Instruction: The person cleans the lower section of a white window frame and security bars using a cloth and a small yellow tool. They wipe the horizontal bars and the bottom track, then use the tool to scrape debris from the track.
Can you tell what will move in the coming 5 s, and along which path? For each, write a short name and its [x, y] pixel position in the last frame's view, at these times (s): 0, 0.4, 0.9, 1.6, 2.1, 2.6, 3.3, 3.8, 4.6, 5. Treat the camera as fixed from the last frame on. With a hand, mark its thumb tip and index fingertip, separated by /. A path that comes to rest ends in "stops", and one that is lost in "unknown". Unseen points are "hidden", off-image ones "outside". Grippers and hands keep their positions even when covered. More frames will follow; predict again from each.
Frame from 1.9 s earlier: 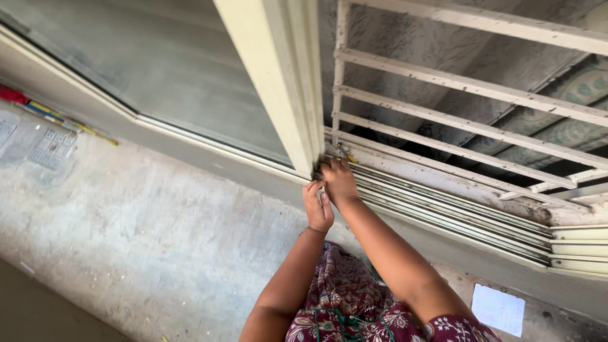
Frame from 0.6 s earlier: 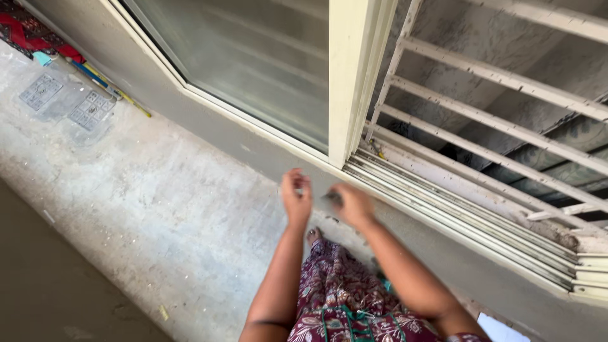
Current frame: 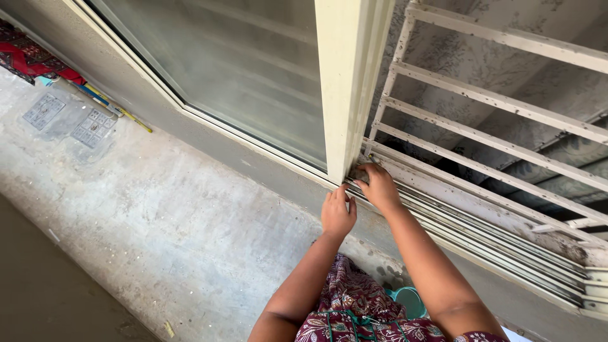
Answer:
small dirty grey cloth: [359, 173] [349, 173] [364, 196] [351, 202] hidden hidden hidden hidden hidden hidden
small yellow scraping tool: [377, 166] [377, 166] [377, 166] [379, 171] [355, 176] [359, 179] [364, 181] [366, 176] [349, 186] [350, 183]
left hand: [352, 199]/[349, 186] [350, 195]/[347, 184] [365, 187]/[362, 181] [361, 201]/[349, 186] [363, 218]/[369, 206] [361, 219]/[365, 208] [357, 216]/[363, 205] [357, 214]/[362, 201] [352, 217]/[356, 206] [352, 216]/[356, 206]
right hand: [355, 181]/[360, 168] [354, 183]/[352, 178] [370, 199]/[367, 193] [379, 174]/[381, 169] [358, 179]/[354, 173] [362, 186]/[350, 182] [370, 179]/[366, 176] [371, 178]/[364, 175] [358, 190]/[350, 188] [360, 190]/[350, 184]

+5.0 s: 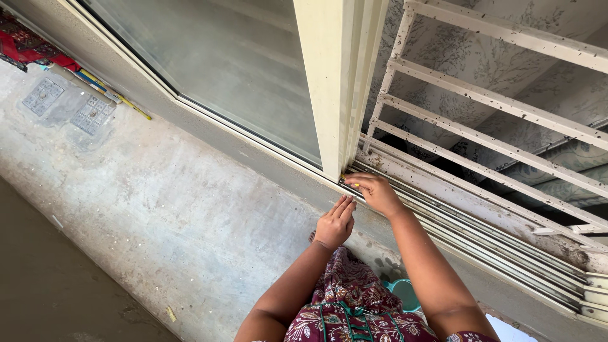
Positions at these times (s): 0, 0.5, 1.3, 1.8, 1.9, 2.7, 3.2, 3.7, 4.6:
small dirty grey cloth: hidden hidden [346, 209] [343, 212] [343, 213] [344, 211] [340, 211] [337, 210] [330, 209]
small yellow scraping tool: [348, 180] [356, 186] [360, 188] [361, 183] [363, 183] [364, 188] stops
left hand: [348, 212]/[353, 202] [345, 212]/[350, 201] [345, 212]/[349, 203] [343, 213]/[346, 200] [343, 212]/[345, 200] [345, 211]/[347, 199] [324, 199]/[330, 189] [338, 203]/[343, 192] [332, 199]/[336, 191]
right hand: [358, 186]/[348, 180] [361, 185]/[352, 182] [367, 194]/[357, 188] [368, 179]/[363, 179] [373, 178]/[367, 178] [370, 183]/[366, 183] [371, 184]/[367, 182] [367, 191]/[363, 188] [367, 192]/[365, 187]

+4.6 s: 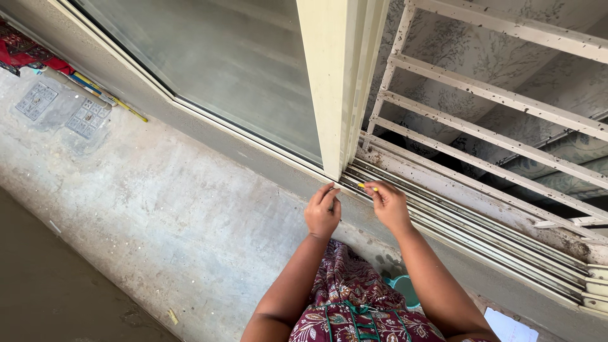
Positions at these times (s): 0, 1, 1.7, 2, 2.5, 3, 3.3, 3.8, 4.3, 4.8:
small dirty grey cloth: [333, 208] [328, 208] [347, 197] [347, 199] [346, 200] [345, 201] [342, 200] [342, 202] stops
small yellow scraping tool: [365, 186] [361, 191] [366, 187] [362, 187] [373, 193] [362, 189] [361, 192] [344, 203] [373, 191] [365, 188]
left hand: [334, 198]/[338, 190] [330, 195]/[333, 187] [347, 194]/[347, 185] [352, 199]/[350, 184] [347, 199]/[344, 181] [345, 200]/[348, 182] [345, 199]/[349, 184] [330, 197]/[329, 194] [344, 203]/[342, 181] [346, 203]/[348, 182]
right hand: [369, 190]/[366, 185] [369, 184]/[364, 186] [370, 189]/[367, 186] [368, 186]/[363, 184] [375, 194]/[373, 190] [367, 191]/[364, 186] [364, 197]/[363, 189] [346, 206]/[343, 201] [376, 192]/[374, 187] [370, 190]/[367, 186]

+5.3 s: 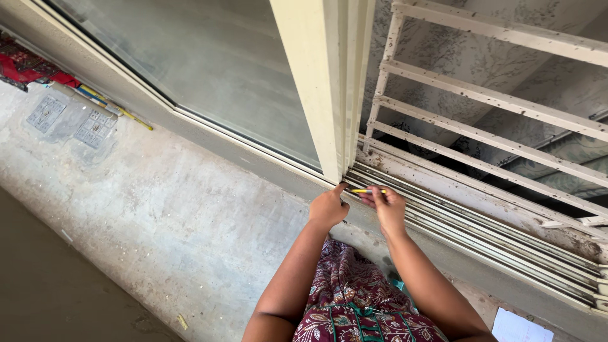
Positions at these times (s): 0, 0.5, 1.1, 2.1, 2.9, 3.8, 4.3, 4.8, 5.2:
small yellow scraping tool: [364, 191] [366, 191] [355, 190] [354, 191] [359, 187] [349, 185] [343, 186] [363, 188] [344, 185]
left hand: [345, 205]/[346, 185] [344, 207]/[344, 184] [343, 207]/[342, 184] [341, 213]/[339, 187] [339, 209]/[333, 188] [339, 210]/[333, 186] stops
right hand: [374, 189]/[369, 188] [370, 190]/[367, 188] [362, 196]/[358, 191] [360, 195]/[357, 190] [369, 184]/[364, 183] [353, 183]/[351, 181] [348, 185]/[345, 181] [369, 185]/[365, 183] [349, 187]/[345, 182]

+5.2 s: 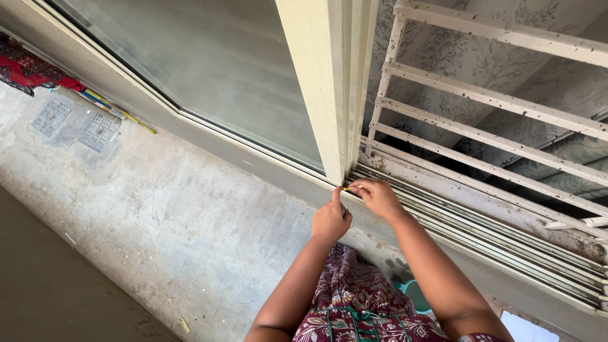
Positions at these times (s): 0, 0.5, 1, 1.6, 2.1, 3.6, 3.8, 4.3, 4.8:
small dirty grey cloth: [343, 210] [344, 212] [353, 217] [344, 222] [346, 218] [348, 222] [345, 224] [345, 222] [325, 209]
small yellow scraping tool: [350, 188] [364, 194] [373, 197] stops
left hand: [347, 212]/[339, 185] [346, 213]/[342, 185] [354, 211]/[354, 191] [353, 211]/[355, 193] [356, 206]/[356, 192] [353, 214]/[353, 191] [353, 214]/[354, 193] [353, 211]/[354, 193] [328, 212]/[325, 206]
right hand: [355, 190]/[350, 185] [372, 194]/[368, 191] [375, 195]/[375, 194] [375, 192]/[372, 190] [377, 190]/[373, 189] [372, 194]/[370, 193] [372, 194]/[370, 192] [374, 192]/[371, 189] [379, 194]/[377, 191]

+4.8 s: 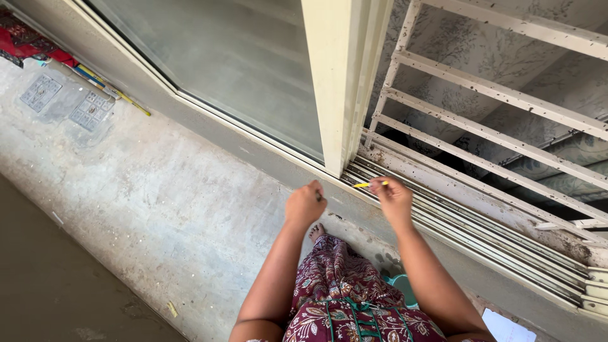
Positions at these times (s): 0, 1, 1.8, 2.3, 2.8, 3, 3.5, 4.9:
small dirty grey cloth: [319, 197] [341, 211] [340, 209] [338, 209] [337, 210] [335, 211] [340, 209] [322, 195]
small yellow scraping tool: [367, 184] [365, 187] [370, 184] [364, 188] [361, 187] [359, 187] [364, 188] [354, 194]
left hand: [322, 200]/[320, 193] [348, 203]/[351, 187] [342, 199]/[343, 181] [343, 199]/[347, 185] [345, 203]/[349, 187] [342, 203]/[343, 187] [342, 204]/[344, 185] [326, 201]/[327, 188]
right hand: [374, 183]/[372, 181] [373, 182]/[369, 182] [373, 182]/[373, 180] [369, 183]/[369, 184] [370, 181]/[366, 182] [368, 182]/[363, 183] [369, 184]/[368, 182] [360, 192]/[358, 189]

